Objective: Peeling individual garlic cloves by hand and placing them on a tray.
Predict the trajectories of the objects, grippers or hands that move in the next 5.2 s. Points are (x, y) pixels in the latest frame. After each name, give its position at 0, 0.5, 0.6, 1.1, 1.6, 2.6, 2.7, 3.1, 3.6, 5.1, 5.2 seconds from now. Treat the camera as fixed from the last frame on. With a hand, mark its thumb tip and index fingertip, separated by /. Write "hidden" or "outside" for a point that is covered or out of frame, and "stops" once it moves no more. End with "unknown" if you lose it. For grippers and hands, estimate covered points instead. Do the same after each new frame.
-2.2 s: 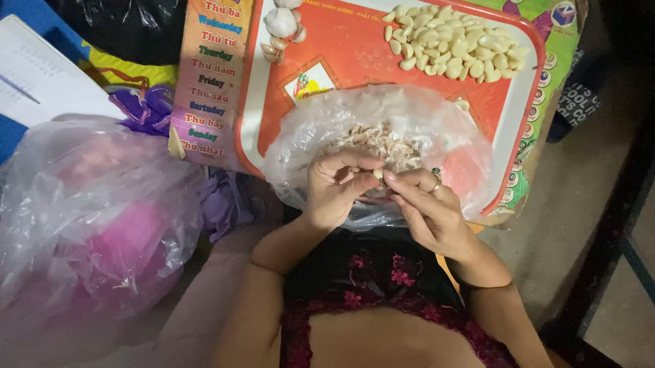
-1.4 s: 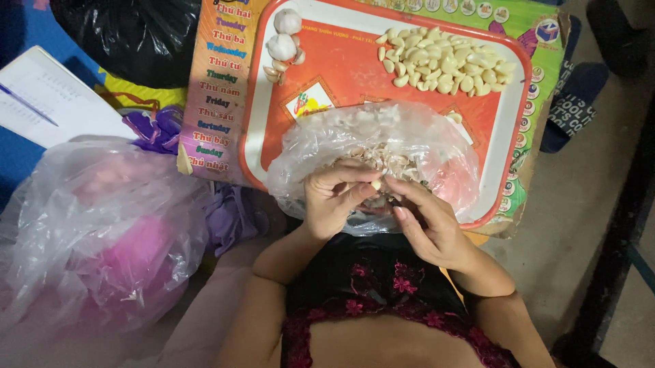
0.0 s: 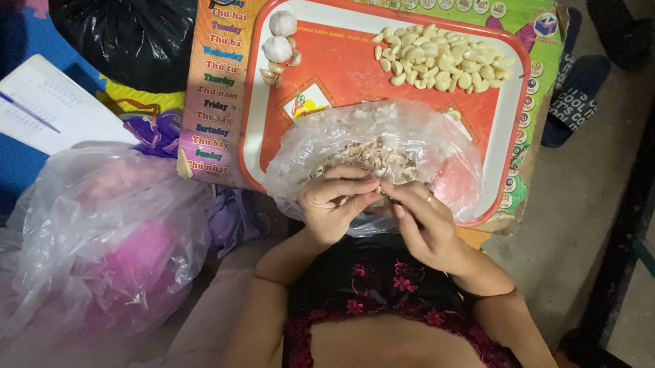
right hand: (400, 207)/(384, 185) (405, 209)/(389, 183) (401, 213)/(388, 185) (403, 209)/(387, 186) (402, 210)/(387, 184) (406, 208)/(391, 184) (412, 205)/(399, 180) (405, 212)/(391, 186) (405, 210)/(387, 187) (404, 205)/(389, 181) (414, 206)/(403, 178)

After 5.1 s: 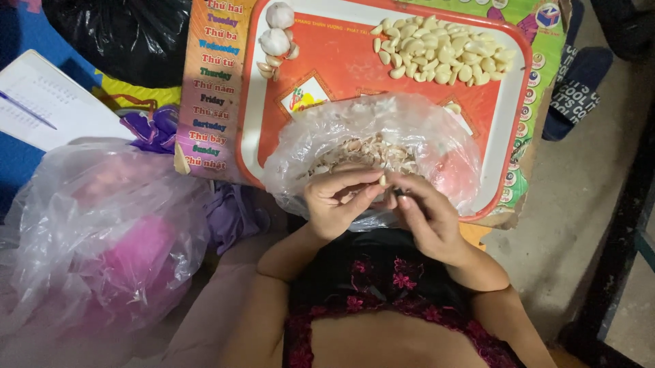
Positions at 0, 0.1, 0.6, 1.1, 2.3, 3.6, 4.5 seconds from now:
right hand: (404, 198)/(389, 173) (414, 199)/(403, 170) (395, 205)/(387, 181) (397, 202)/(386, 182) (408, 200)/(391, 177) (403, 200)/(388, 176) (401, 200)/(388, 173)

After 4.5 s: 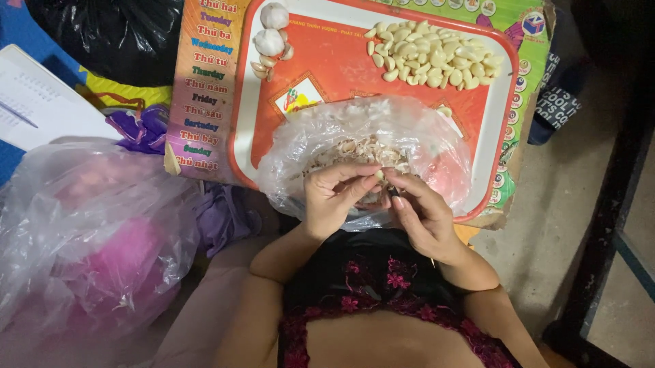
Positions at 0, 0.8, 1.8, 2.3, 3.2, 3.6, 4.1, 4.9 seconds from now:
small garlic clove: (380, 175) (373, 180) (384, 97) hidden hidden hidden hidden hidden
plump garlic clove: (287, 52) (287, 52) (287, 52) (287, 52) hidden hidden (362, 167) (368, 183)
small black-handled knife: (393, 191) (400, 190) (402, 179) (391, 174) (390, 171) (387, 178) (392, 200) (389, 197)
left hand: (377, 179)/(378, 166) (369, 177)/(376, 171) (380, 101)/(395, 93) (389, 32)/(392, 39) (291, 53)/(289, 61) (292, 51)/(293, 52) (366, 181)/(361, 162) (369, 190)/(373, 188)
right hand: (398, 198)/(385, 171) (411, 199)/(397, 176) (401, 182)/(390, 175) (385, 182)/(380, 161) (391, 185)/(382, 155) (394, 192)/(381, 161) (401, 208)/(392, 172) (395, 205)/(384, 182)

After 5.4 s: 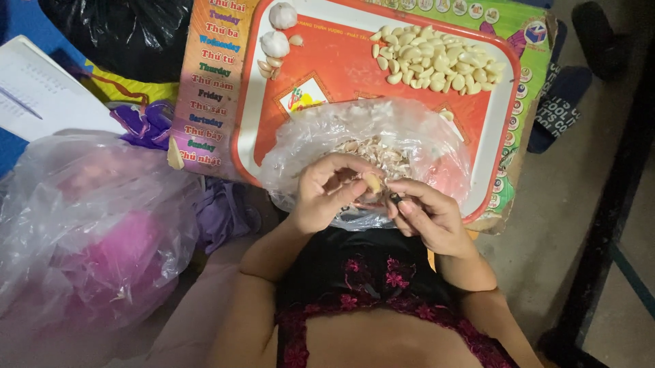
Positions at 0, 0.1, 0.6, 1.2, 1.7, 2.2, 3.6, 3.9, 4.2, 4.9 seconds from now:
plump garlic clove: (372, 183) (371, 182) (373, 182) (379, 177) (381, 177) (372, 180) (370, 167) (373, 176) stops
small black-handled knife: (396, 197) (399, 195) (410, 175) (396, 188) (396, 190) (394, 195) (404, 186) (390, 194) (388, 193) (395, 185)
left hand: (365, 186)/(372, 170) (363, 184)/(372, 168) (367, 183)/(368, 165) (375, 186)/(371, 169) (380, 180)/(379, 175) (374, 190)/(377, 163) (369, 176)/(375, 153) (376, 187)/(373, 162) (380, 192)/(373, 169) (377, 184)/(372, 158)
right hand: (406, 204)/(390, 184) (409, 202)/(394, 182) (418, 183)/(407, 156) (403, 197)/(387, 172) (405, 194)/(391, 172) (401, 198)/(388, 176) (412, 190)/(400, 160) (397, 199)/(386, 169) (395, 200)/(382, 173) (401, 190)/(389, 165)

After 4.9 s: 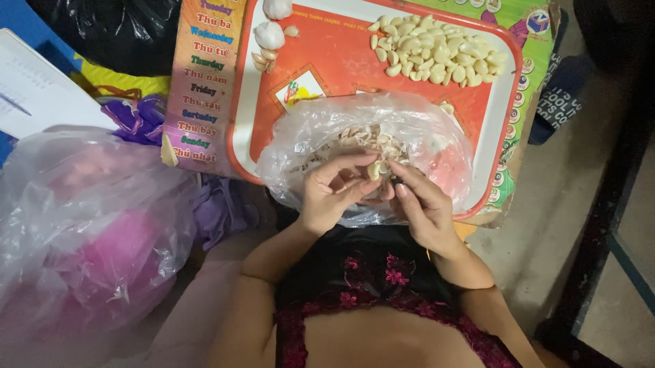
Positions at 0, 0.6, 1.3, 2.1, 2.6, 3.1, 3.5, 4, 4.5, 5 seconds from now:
plump garlic clove: (375, 170) (364, 168) (367, 178) (371, 178) (374, 179) (363, 178) stops
small black-handled knife: (395, 181) (388, 170) (393, 173) (387, 187) (388, 187) (392, 184) (383, 195) (382, 196) (389, 188) (395, 180)
left hand: (377, 181)/(372, 154) (365, 174)/(365, 154) (372, 187)/(364, 169) (374, 186)/(367, 167) (382, 188)/(377, 167) (358, 180)/(357, 166) (370, 188)/(362, 175) (376, 196)/(367, 183) (375, 192)/(366, 182) (360, 182)/(356, 171)
right hand: (401, 187)/(389, 161) (392, 177)/(377, 148) (400, 182)/(387, 158) (396, 195)/(387, 158) (396, 193)/(381, 169) (398, 191)/(383, 168) (389, 204)/(380, 171) (383, 203)/(375, 177) (385, 196)/(375, 176) (407, 189)/(393, 163)

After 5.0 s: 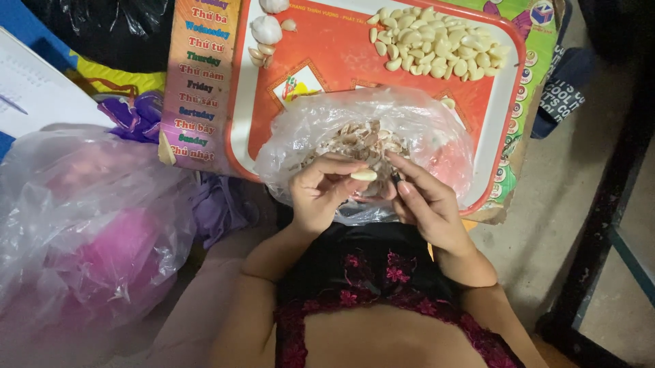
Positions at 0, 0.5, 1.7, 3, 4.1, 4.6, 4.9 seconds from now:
small black-handled knife: (396, 178) (390, 190) (390, 186) (398, 193) (394, 189) (385, 192) (385, 192)
left hand: (359, 180)/(356, 169) (374, 185)/(368, 174) (383, 191)/(375, 178) (366, 178)/(364, 151) (365, 170)/(363, 149) (376, 189)/(371, 166) (368, 191)/(363, 168)
right hand: (408, 186)/(394, 160) (398, 197)/(385, 168) (400, 192)/(389, 170) (405, 198)/(390, 172) (402, 196)/(395, 159) (388, 200)/(377, 176) (390, 198)/(375, 176)

